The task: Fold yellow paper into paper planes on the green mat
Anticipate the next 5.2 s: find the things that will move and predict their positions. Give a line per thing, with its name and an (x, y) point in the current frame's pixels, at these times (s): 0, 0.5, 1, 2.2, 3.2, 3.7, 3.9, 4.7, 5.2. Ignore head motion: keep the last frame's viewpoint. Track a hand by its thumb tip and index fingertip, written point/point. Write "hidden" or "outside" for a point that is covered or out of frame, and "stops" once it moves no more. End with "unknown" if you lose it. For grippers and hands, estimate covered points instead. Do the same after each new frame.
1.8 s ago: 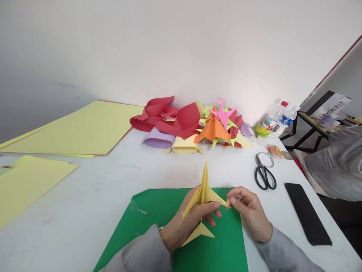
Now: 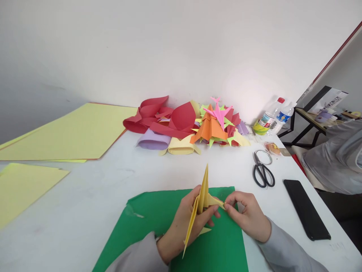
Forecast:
left hand: (222, 205)/(214, 201) (223, 206)/(217, 202) (221, 207)/(220, 202) (222, 208)/(220, 200) (222, 207)/(218, 211) (221, 206)/(215, 207) stops
right hand: (225, 205)/(225, 211) (227, 203)/(227, 211) (228, 202)/(226, 210) (228, 205)/(220, 212) (227, 213)/(219, 207) (225, 209)/(226, 213) (225, 209)/(227, 212) (224, 208)/(226, 194) (224, 208)/(224, 205)

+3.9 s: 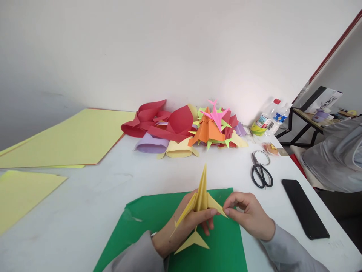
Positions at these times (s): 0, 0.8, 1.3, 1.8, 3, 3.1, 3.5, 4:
pale yellow paper plane: (201, 205) (200, 204) (200, 203) (201, 204) (200, 202) (200, 202) (202, 201) (212, 205)
left hand: (219, 209)/(213, 209) (219, 206)/(212, 208) (218, 206)/(212, 208) (219, 207)/(212, 208) (220, 203)/(211, 202) (219, 203)/(211, 202) (216, 201)/(214, 192) (218, 204)/(224, 190)
right hand: (222, 210)/(225, 213) (222, 209)/(224, 195) (222, 209)/(222, 206) (221, 211)/(226, 211) (222, 199)/(225, 205) (224, 195)/(226, 203) (227, 196)/(230, 196) (224, 209)/(219, 211)

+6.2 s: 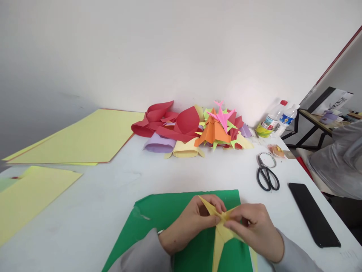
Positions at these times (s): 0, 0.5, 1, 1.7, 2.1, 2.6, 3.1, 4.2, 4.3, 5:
pale yellow paper plane: (225, 224) (220, 207) (220, 199) (230, 201) (233, 199) (229, 219) (224, 238) (223, 242) stops
left hand: (225, 220)/(220, 218) (213, 202)/(208, 199) (213, 196)/(208, 193) (218, 202)/(217, 200) (217, 199)/(216, 201) (213, 193)/(216, 203) (217, 200)/(221, 212) (215, 202)/(211, 218) (215, 202)/(211, 218) (214, 202)/(217, 211)
right hand: (229, 218)/(233, 228) (250, 185)/(247, 192) (233, 211)/(233, 197) (232, 204)/(232, 202) (234, 200)/(232, 199) (235, 215)/(235, 213) (228, 237)/(228, 232) (227, 243)/(226, 236) stops

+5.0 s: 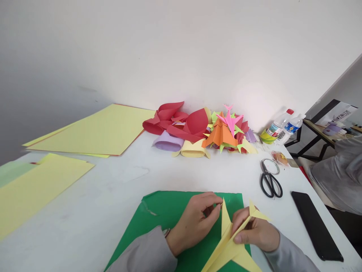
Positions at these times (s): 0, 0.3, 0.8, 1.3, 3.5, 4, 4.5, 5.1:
pale yellow paper plane: (229, 244) (229, 242) (230, 222) (241, 194) (237, 181) (261, 141) (257, 143) (253, 145)
left hand: (220, 203)/(223, 213) (217, 201)/(223, 208) (216, 198)/(222, 201) (226, 212)/(228, 222) unknown
right hand: (232, 245)/(232, 238) (233, 242)/(232, 236) (236, 220)/(235, 217) (245, 195)/(243, 193) (250, 186)/(244, 191) (264, 143)/(263, 145) unknown

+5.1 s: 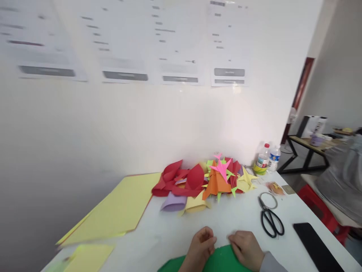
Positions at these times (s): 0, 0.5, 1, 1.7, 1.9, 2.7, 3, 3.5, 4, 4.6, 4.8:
bright yellow paper sheet: hidden hidden hidden hidden hidden (121, 228) (128, 213) (128, 213) (128, 210) (126, 232) (137, 254)
bunch of pale yellow and orange sheets: (118, 206) (118, 206) (116, 205) (114, 204) (113, 203) (105, 208) (102, 208) (97, 209) (98, 210) (102, 208) (105, 208)
left hand: (220, 236)/(214, 241) (146, 222)/(142, 216) unknown
right hand: (232, 242)/(227, 244) (234, 240)/(229, 240) (234, 239)/(229, 238) (195, 247)/(192, 252) (148, 243)/(144, 244) (127, 221)/(130, 217) (121, 240)/(122, 231) (123, 237)/(124, 228) (125, 228)/(126, 221) (166, 211)/(164, 215) (186, 210)/(185, 214)

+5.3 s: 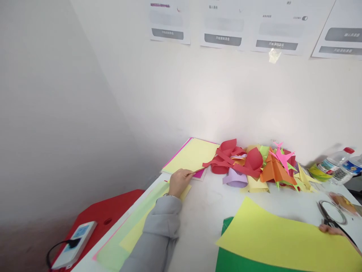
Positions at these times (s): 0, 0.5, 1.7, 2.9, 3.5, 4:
bright yellow paper sheet: (251, 224) (280, 248) (292, 264) (306, 262) (312, 264) (295, 256)
bunch of pale yellow and orange sheets: (191, 156) (193, 158) (212, 161) (215, 163) stops
left hand: (193, 171)/(194, 175) (195, 173)/(194, 178) (206, 182)/(200, 177) (239, 184)/(238, 181) (247, 222)/(248, 214) outside/(276, 266)

